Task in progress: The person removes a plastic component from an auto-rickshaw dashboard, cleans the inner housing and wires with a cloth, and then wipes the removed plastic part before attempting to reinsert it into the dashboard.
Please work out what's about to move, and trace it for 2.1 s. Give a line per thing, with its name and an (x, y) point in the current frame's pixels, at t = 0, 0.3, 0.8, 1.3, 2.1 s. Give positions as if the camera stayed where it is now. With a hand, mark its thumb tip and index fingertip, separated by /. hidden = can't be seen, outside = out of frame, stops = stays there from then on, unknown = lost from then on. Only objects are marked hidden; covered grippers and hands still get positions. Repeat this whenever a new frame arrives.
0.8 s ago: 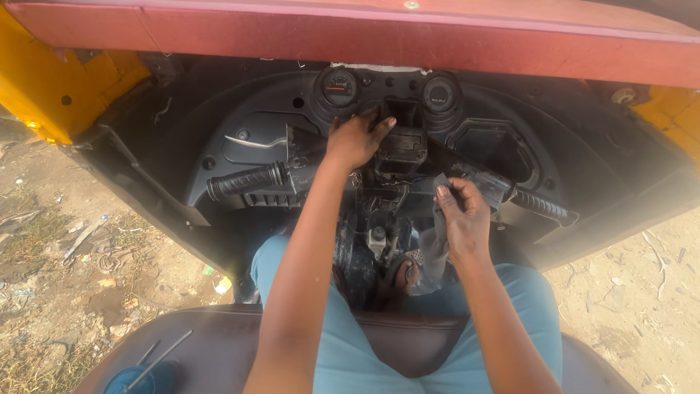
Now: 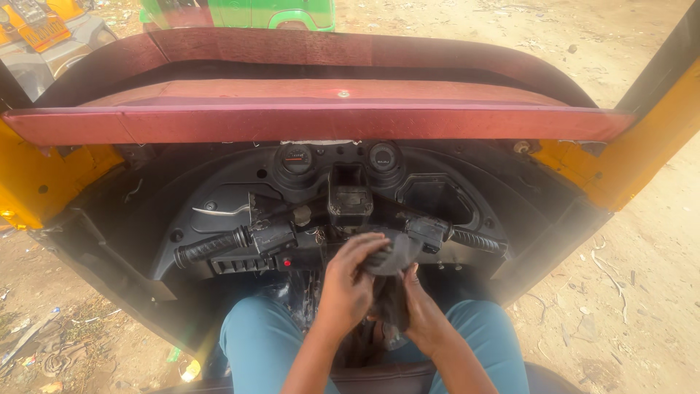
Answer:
dark grey cloth: (389, 268) (408, 281) (362, 297) outside hidden
left hand: (365, 275)/(387, 243) (395, 310)/(396, 258) (344, 315)/(348, 280) (180, 382)/outside outside/(195, 389)
right hand: (413, 269)/(378, 267) (412, 271)/(408, 249) (399, 279)/(367, 282) (448, 290)/(430, 287) (430, 303)/(418, 303)

